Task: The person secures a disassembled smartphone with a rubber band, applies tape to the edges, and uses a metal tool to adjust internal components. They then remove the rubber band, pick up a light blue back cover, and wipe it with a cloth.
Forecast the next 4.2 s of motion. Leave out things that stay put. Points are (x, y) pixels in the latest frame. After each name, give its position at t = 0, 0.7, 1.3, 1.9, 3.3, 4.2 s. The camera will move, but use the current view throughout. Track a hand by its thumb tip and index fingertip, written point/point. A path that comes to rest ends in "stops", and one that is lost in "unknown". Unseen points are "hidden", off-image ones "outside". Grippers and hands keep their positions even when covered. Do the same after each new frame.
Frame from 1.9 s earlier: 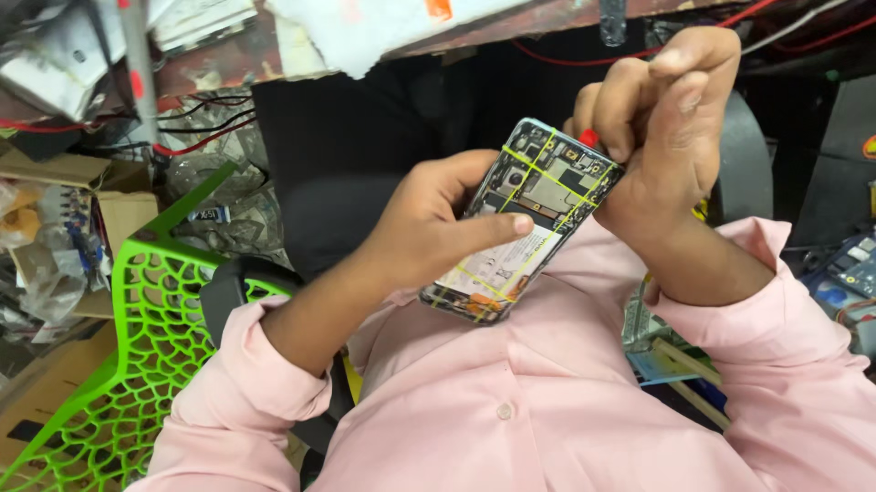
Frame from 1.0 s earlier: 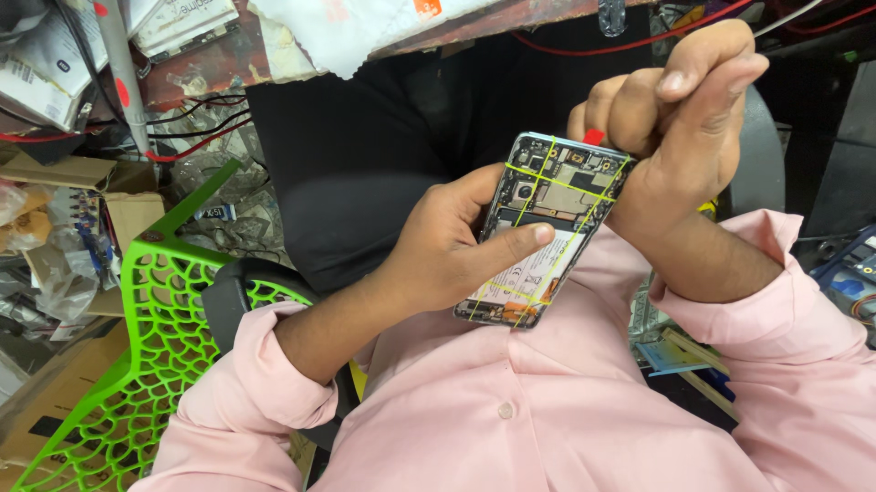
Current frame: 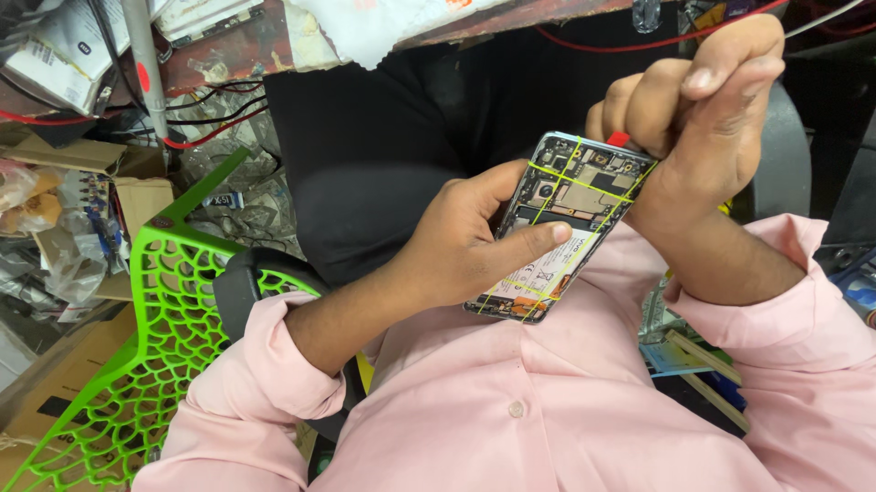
opened smartphone with yellow rubber bands: (558, 224) (556, 217) (515, 165) (501, 146) outside outside
roll of masking tape: hidden hidden hidden hidden outside (534, 136)
left hand: (566, 233)/(573, 203) (553, 219)/(560, 182) (520, 161)/(521, 117) (505, 154)/(490, 81) (426, 14)/outside (518, 231)/(528, 203)
right hand: (783, 86)/(689, 102) (765, 76)/(687, 94) (595, 83)/(565, 85) (524, 137)/(512, 79) outside (600, 237)/(558, 156)

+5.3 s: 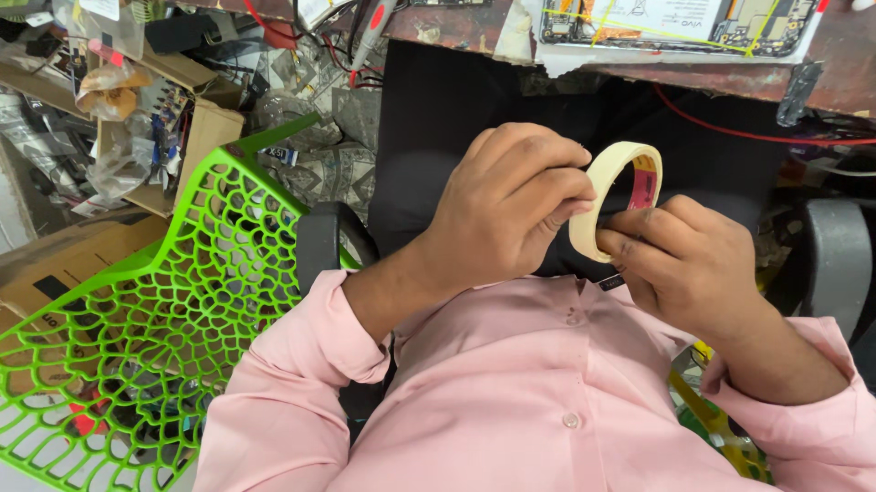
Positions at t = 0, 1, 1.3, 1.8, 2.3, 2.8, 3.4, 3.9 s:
roll of masking tape: (616, 201) (619, 235) (601, 227) (617, 199) (608, 199) (618, 195) (587, 240) hidden
strip of masking tape: hidden hidden hidden hidden (554, 198) (554, 199) (495, 153) (600, 192)
left hand: (591, 203)/(584, 188) (586, 252)/(576, 230) (596, 219)/(571, 206) (580, 191)/(559, 187) (593, 219)/(536, 189) (569, 198)/(534, 197) (536, 153)/(503, 153) (577, 197)/(570, 188)
right hand: (623, 249)/(598, 236) (678, 219)/(637, 187) (552, 294)/(581, 244) (593, 241)/(611, 227) (587, 244)/(595, 217) (575, 239)/(584, 207) (562, 254)/(561, 240) unknown

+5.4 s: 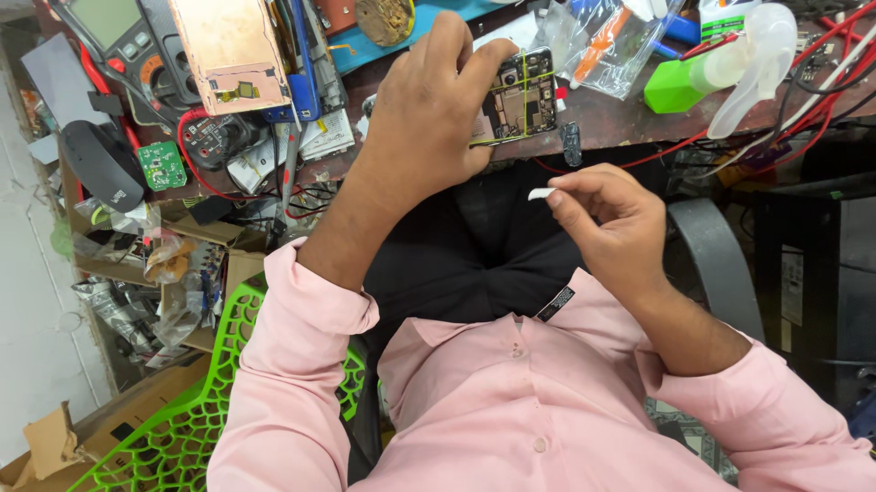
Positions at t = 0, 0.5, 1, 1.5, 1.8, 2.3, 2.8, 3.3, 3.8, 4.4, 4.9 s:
opened smartphone with yellow rubber bands: (495, 102) (480, 100) (510, 289) (488, 276) (490, 283) (489, 283) (487, 279) (491, 276) (496, 274) stops
strip of masking tape: (542, 194) (575, 183) (627, 222) (568, 237) (555, 257) (557, 253) (560, 250) (578, 260) (556, 266) stops
left hand: (481, 127)/(505, 50) (483, 141)/(492, 36) (541, 289)/(513, 239) (516, 267)/(488, 238) (510, 264)/(496, 254) (497, 254)/(498, 261) (502, 254)/(500, 257) (505, 263)/(501, 254) (513, 284)/(508, 257) (519, 276)/(514, 262) (517, 273)/(513, 264)
right hand: (554, 198)/(555, 186) (578, 188)/(589, 158) (635, 223)/(621, 214) (567, 240)/(565, 213) (558, 255)/(557, 242) (560, 251)/(559, 242) (564, 252)/(563, 227) (571, 264)/(602, 220) (556, 271)/(585, 224) stops

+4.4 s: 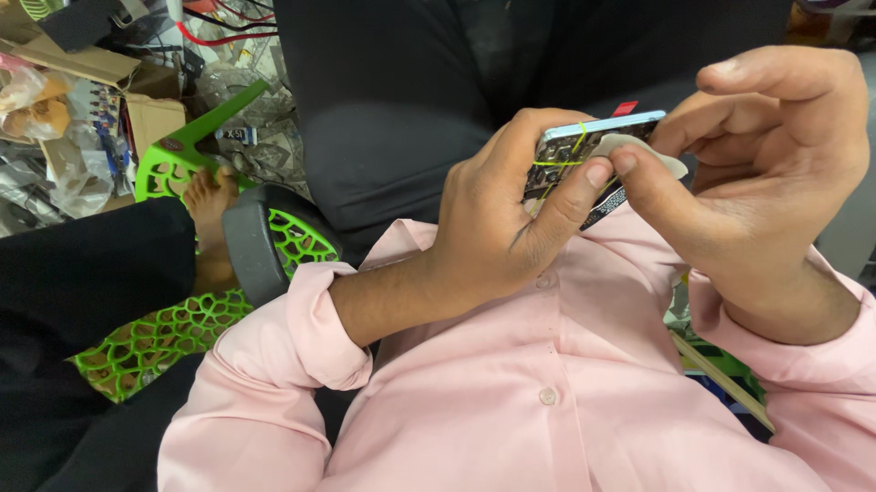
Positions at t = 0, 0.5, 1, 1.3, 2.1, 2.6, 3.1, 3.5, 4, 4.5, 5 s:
opened smartphone with yellow rubber bands: (582, 164) (582, 162) (583, 161) (585, 162) (575, 171) (566, 169) (562, 170) (544, 182) (535, 173) (538, 177) (531, 193)
strip of masking tape: (638, 146) (637, 147) (641, 149) (644, 148) (628, 158) (620, 154) (623, 140) (599, 137) (551, 159) (548, 159) (543, 149)
left hand: (600, 167)/(583, 139) (594, 160)/(579, 143) (599, 155)/(579, 148) (598, 158)/(584, 150) (594, 158)/(570, 157) (586, 158)/(561, 162) (588, 160)/(553, 166) (579, 149)/(542, 159) (586, 159)/(558, 164) (577, 156)/(549, 168) (566, 149)/(539, 164)
right hand: (636, 151)/(724, 82) (631, 153)/(721, 78) (633, 152)/(723, 70) (634, 149)/(718, 78) (632, 166)/(704, 83) (629, 164)/(711, 101) (634, 148)/(706, 83) (619, 143)/(642, 121) (609, 152)/(631, 135) (594, 143)/(625, 147) (581, 133)/(615, 138)

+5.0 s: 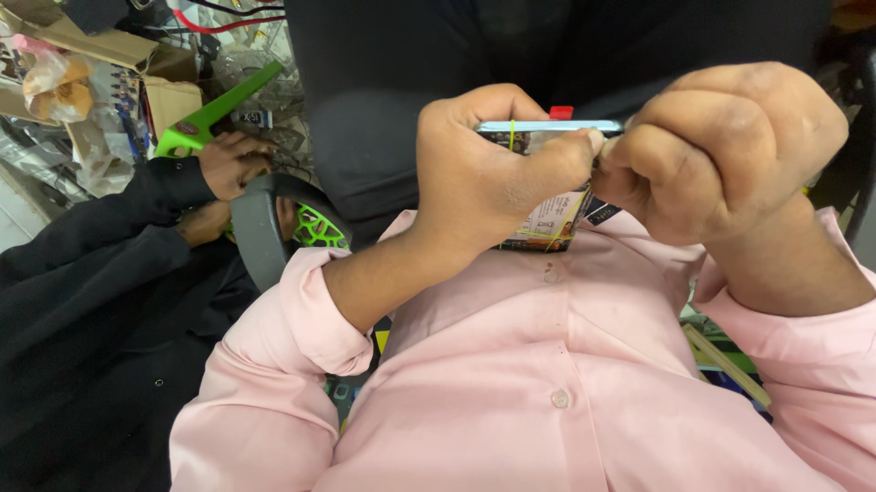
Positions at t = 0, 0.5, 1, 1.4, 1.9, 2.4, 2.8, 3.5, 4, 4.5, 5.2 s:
opened smartphone with yellow rubber bands: (545, 184) (545, 171) (513, 170) (524, 173) (544, 170) (554, 166) (568, 170) (561, 162) (556, 164) (543, 162) (520, 162)
strip of masking tape: (558, 138) (558, 135) (520, 84) (553, 98) (567, 109) (589, 97) (599, 102) (600, 94) (596, 104) (591, 94) (560, 82)
small torn scrap of masking tape: hidden hidden (539, 208) (737, 1) (657, 6) outside (691, 11) outside (676, 7) outside outside
left hand: (583, 139)/(555, 154) (591, 133)/(555, 145) (532, 81)/(513, 107) (547, 94)/(539, 106) (577, 108)/(572, 98) (571, 104)/(585, 92) (586, 122)/(606, 99) (589, 136)/(596, 80) (578, 115)/(593, 93) (572, 91)/(572, 90) (541, 82)/(545, 76)
right hand: (600, 122)/(637, 129) (611, 129)/(640, 126) (558, 190)/(567, 193) (665, 101)/(769, 9) (612, 114)/(679, 12) (621, 103)/(706, 6) (624, 100)/(717, 21) (650, 73)/outside (648, 82)/(699, 16) outside outside

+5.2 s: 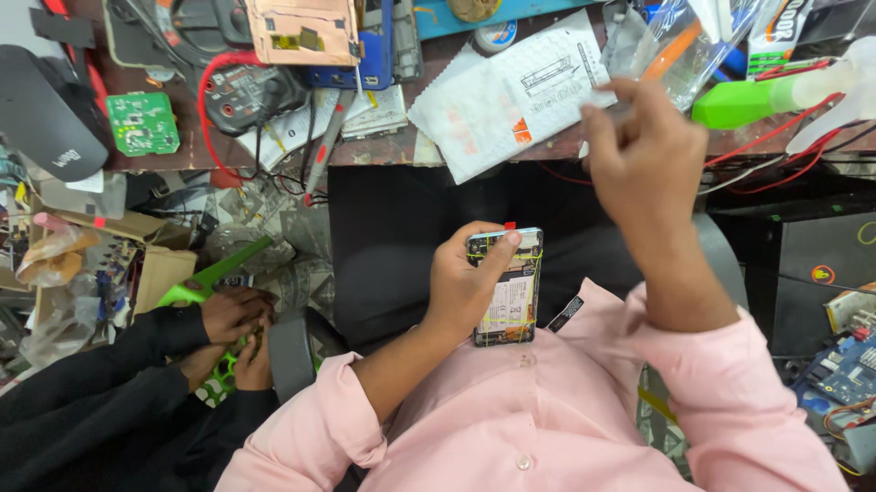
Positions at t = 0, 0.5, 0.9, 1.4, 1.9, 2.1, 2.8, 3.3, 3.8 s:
opened smartphone with yellow rubber bands: (506, 287) (504, 286) (509, 286) (518, 264) (526, 284) (524, 282) (524, 283) (527, 282) (537, 300)
strip of masking tape: (524, 239) (521, 232) (527, 241) (532, 249) (526, 235) (528, 234) (525, 237) (527, 236) (539, 264)
metal tweezers: hidden hidden hidden (624, 259) (584, 319) (563, 318) (567, 316) (571, 318) (608, 252)
left hand: (515, 239)/(514, 237) (523, 242)/(515, 229) (528, 253)/(520, 233) (531, 263)/(515, 233) (522, 242)/(531, 243) (520, 236)/(536, 245) (512, 230)/(531, 243) (514, 231)/(531, 244) (514, 224)/(524, 248)

